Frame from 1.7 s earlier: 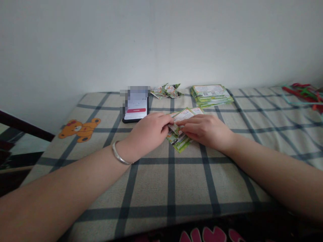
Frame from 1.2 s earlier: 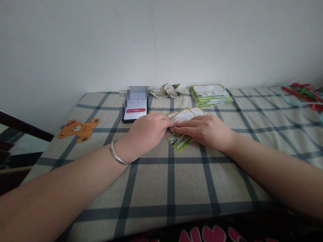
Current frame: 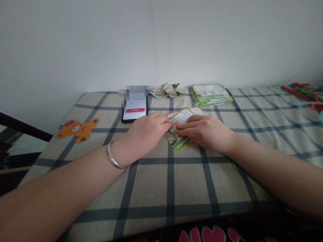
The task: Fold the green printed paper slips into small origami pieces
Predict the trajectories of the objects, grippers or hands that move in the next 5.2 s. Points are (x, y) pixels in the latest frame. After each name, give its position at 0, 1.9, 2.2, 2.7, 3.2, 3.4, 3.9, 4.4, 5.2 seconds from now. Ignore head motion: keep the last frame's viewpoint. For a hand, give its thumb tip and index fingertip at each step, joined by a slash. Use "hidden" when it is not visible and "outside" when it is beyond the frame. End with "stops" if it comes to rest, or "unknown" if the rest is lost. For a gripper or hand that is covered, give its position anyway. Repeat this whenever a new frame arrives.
small folded green and white printed paper slip: (174, 129) (174, 129) (175, 128) (175, 126) (178, 125) (181, 123) (181, 124) (182, 126) (180, 123)
left hand: (166, 128)/(170, 126) (167, 128)/(170, 128) (167, 127)/(171, 127) (168, 127)/(170, 127) (170, 124)/(173, 124) (174, 122)/(176, 123) (174, 127)/(177, 123) (174, 128)/(175, 126) (174, 125)/(173, 119)
right hand: (185, 134)/(177, 136) (185, 131)/(180, 131) (185, 131)/(180, 130) (182, 137)/(176, 127) (187, 128)/(183, 127) (191, 125)/(191, 129) (185, 128)/(190, 133) (186, 129)/(197, 136) (188, 128)/(195, 136)

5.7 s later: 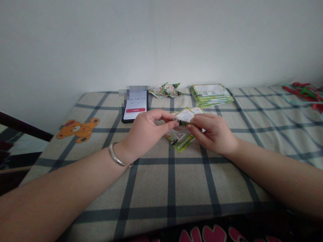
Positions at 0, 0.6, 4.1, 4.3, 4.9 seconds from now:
small folded green and white printed paper slip: (182, 123) (182, 124) (176, 133) stops
left hand: (177, 124)/(177, 120) (177, 122)/(176, 123) (172, 134)/(170, 136) (171, 134)/(170, 134) (172, 135)/(169, 134)
right hand: (188, 127)/(197, 135) (188, 126)/(197, 134) (193, 136)/(183, 140) (189, 132)/(177, 129) (189, 134)/(179, 130)

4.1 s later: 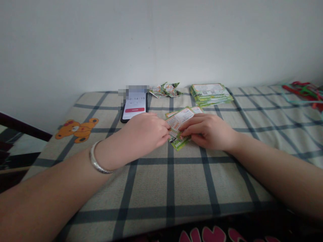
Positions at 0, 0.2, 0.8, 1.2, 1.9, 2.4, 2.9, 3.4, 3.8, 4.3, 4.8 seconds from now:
small folded green and white printed paper slip: (175, 132) (174, 133) (176, 132) (177, 132) (179, 132) (179, 130) (179, 130) (179, 126) (179, 127) (178, 133) (178, 134)
right hand: (192, 136)/(181, 140) (188, 131)/(176, 129) (188, 134)/(178, 130) (187, 135)/(182, 135) (188, 132)/(189, 133) (190, 130)/(190, 132) (189, 129)/(190, 131) (190, 129)/(194, 133) (189, 128)/(194, 132) (183, 131)/(185, 135) (181, 134)/(188, 137)

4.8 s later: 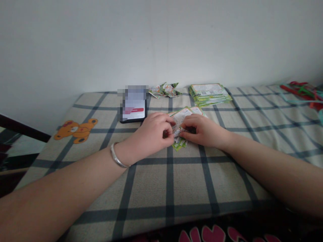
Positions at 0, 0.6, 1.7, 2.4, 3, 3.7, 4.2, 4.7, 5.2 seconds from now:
left hand: (172, 134)/(169, 138) (172, 134)/(168, 139) (176, 134)/(169, 137) (173, 133)/(173, 129) (174, 136)/(174, 135) (175, 137)/(173, 134) (176, 137)/(176, 138) (174, 138)/(175, 140) (171, 140)/(173, 143)
right hand: (180, 134)/(186, 137) (183, 133)/(187, 137) (182, 128)/(187, 131) (181, 127)/(186, 129) (181, 127)/(184, 128) (185, 134)/(179, 138) (187, 134)/(180, 139) (188, 135)/(182, 137) (193, 133)/(187, 136)

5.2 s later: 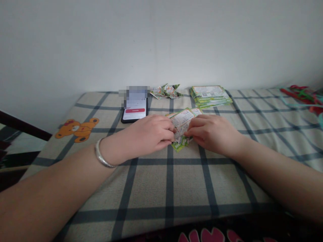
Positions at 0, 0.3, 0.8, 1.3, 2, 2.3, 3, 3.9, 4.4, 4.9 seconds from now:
left hand: (172, 141)/(174, 144) (169, 142)/(172, 143) (170, 142)/(173, 143) (171, 141)/(172, 143) (171, 137)/(180, 122) (174, 138)/(177, 127) (173, 129)/(171, 127) (173, 134)/(173, 135) (172, 135)/(176, 139) (171, 136)/(175, 142)
right hand: (194, 134)/(188, 137) (194, 134)/(188, 136) (198, 132)/(193, 135) (196, 131)/(194, 135) (187, 132)/(186, 131) (186, 134)/(184, 133) (183, 138)/(182, 132) (188, 135)/(186, 137) (187, 138)/(184, 138) (189, 136)/(183, 135)

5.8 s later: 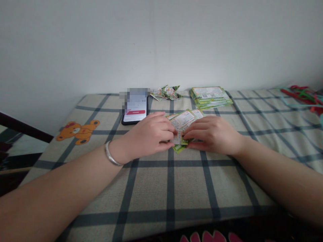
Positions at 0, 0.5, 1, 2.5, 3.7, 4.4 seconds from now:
small folded green and white printed paper slip: (180, 140) (180, 136) (179, 132) (178, 131) (179, 133) (177, 133)
left hand: (175, 142)/(170, 144) (174, 139)/(170, 141) (172, 134)/(168, 136) (173, 131)/(167, 135) (176, 134)/(177, 128) (173, 134)/(176, 128)
right hand: (188, 146)/(185, 140) (189, 136)/(191, 137) (191, 135)/(191, 136) (184, 129)/(193, 135) (185, 130)/(191, 135) (184, 136)/(181, 136)

